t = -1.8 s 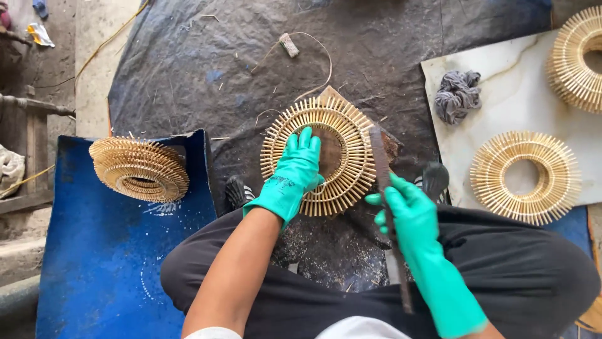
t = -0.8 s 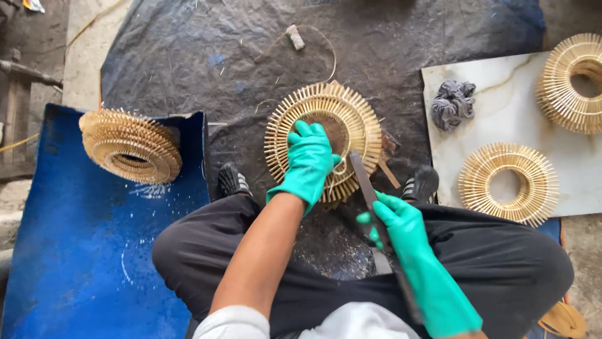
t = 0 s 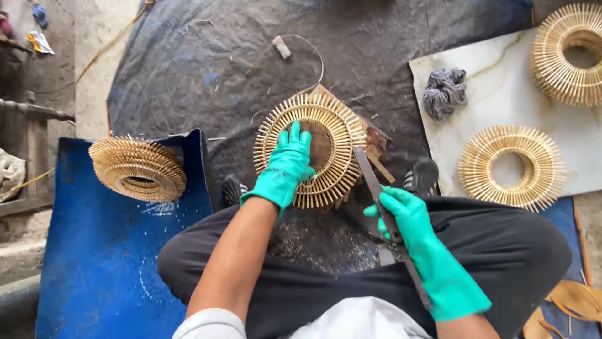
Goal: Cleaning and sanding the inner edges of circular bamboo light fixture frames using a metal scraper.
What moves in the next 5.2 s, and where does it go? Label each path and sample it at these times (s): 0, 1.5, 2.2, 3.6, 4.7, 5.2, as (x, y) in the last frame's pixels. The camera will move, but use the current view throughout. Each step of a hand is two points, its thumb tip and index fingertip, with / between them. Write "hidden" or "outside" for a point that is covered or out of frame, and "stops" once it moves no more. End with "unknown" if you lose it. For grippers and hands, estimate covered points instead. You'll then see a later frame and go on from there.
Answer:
long flat metal scraper: (392, 229) (370, 214) (380, 215) (381, 235) (376, 225) (379, 233)
right hand: (385, 198)/(380, 190) (366, 187)/(363, 181) (380, 184)/(375, 177) (379, 203)/(372, 198) (368, 190)/(362, 185) (378, 205)/(372, 199)

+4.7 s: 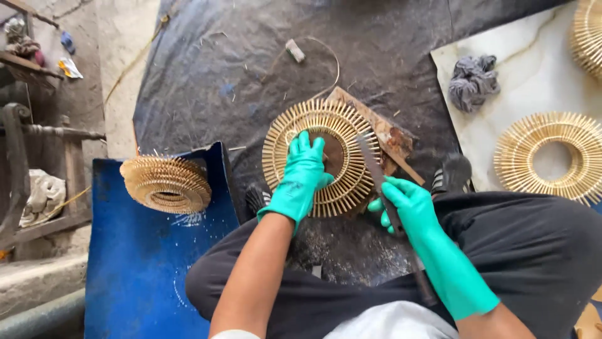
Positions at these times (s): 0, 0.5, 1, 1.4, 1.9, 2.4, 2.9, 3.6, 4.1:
long flat metal scraper: (396, 220) (400, 228) (392, 205) (393, 214) (395, 228) (397, 221) (388, 209) (388, 222) (403, 231)
left hand: (327, 176)/(319, 137) (331, 172)/(313, 134) (333, 170)/(307, 130) (333, 171)/(307, 136) (334, 165)/(303, 136) (322, 166)/(309, 129) (331, 171)/(318, 132) (330, 164)/(308, 130) (327, 169)/(316, 130)
right hand: (385, 183)/(379, 178) (397, 199)/(391, 192) (389, 175)/(383, 169) (380, 178)/(375, 174) (383, 190)/(376, 184) (392, 185)/(388, 178) (375, 177)/(371, 173) (374, 188)/(370, 184) (394, 194)/(389, 187)

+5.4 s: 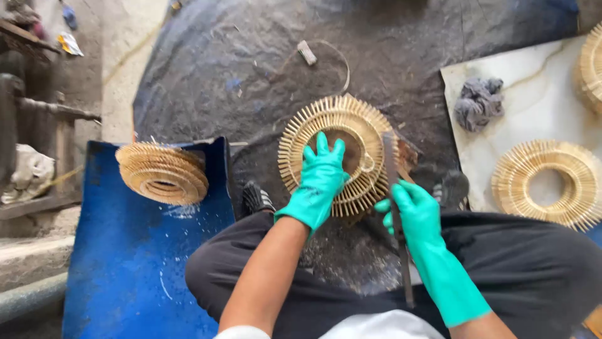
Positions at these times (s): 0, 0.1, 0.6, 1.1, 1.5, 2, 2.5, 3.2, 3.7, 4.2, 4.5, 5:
round bamboo spoke frame with wooden center disc: (336, 156) (339, 157) (335, 161) (340, 164) (351, 160) (335, 159) (334, 156) (337, 155) (328, 146) (329, 148) (325, 152) (323, 164)
long flat metal scraper: (399, 220) (402, 227) (411, 219) (428, 233) hidden hidden hidden (390, 185) stops
left hand: (345, 181)/(340, 143) (346, 180)/(340, 142) (345, 181)/(338, 143) (324, 172)/(315, 147) (307, 167)/(303, 148) (315, 166)/(301, 147) (304, 168)/(298, 155) (313, 199)/(322, 175) (280, 171)/(273, 160) (289, 165)/(278, 154) (336, 181)/(324, 123) (328, 180)/(322, 153)
right hand: (397, 191)/(392, 187) (394, 192)/(389, 189) (408, 186)/(404, 180) (419, 176)/(418, 167) (402, 153)/(406, 135) (334, 130)/(354, 132) (336, 116)/(354, 116) (387, 110)/(387, 119) (371, 131)/(374, 128) (364, 133)/(379, 132) (361, 137)/(377, 133) (374, 124)/(391, 118)

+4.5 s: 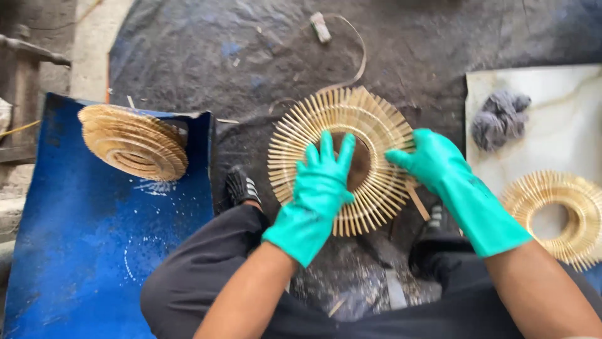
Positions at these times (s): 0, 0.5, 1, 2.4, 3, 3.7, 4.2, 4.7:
round bamboo spoke frame with wooden center disc: (342, 161) (336, 172) (305, 175) (338, 188) (343, 186) (343, 185) (343, 194) (345, 197)
left hand: (350, 196)/(348, 129) (339, 191)/(337, 160) (288, 182)/(291, 161) (276, 178)/(263, 169) (297, 165)/(289, 153) (329, 134)/(327, 133) (348, 186)/(334, 141) (341, 186)/(320, 141)
right hand: (388, 151)/(405, 147) (408, 141)/(426, 134) (410, 135)/(396, 129) (400, 167)/(406, 183) (377, 141)/(391, 144) (348, 136)/(363, 138) (362, 152)/(380, 158) (363, 153)/(382, 163)

